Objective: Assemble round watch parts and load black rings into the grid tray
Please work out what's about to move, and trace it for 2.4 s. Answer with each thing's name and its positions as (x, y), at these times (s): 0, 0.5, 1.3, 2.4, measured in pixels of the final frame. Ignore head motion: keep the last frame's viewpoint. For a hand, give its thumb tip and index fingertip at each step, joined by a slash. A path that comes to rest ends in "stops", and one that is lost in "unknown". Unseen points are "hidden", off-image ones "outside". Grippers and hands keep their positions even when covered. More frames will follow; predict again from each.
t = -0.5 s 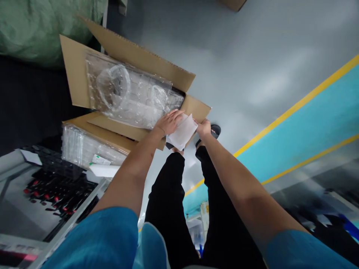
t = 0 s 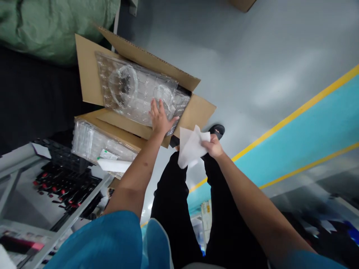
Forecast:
white wrapping sheet: (192, 146) (186, 134) (187, 134) (195, 139)
clear plastic grid tray: (137, 90) (143, 89) (146, 93) (149, 94)
left hand: (178, 116)/(161, 100) (174, 118)/(172, 106) (176, 118)/(173, 113) (183, 115)/(181, 105)
right hand: (199, 141)/(200, 142) (194, 130)/(194, 127) (195, 129)/(195, 127) (199, 139)/(201, 140)

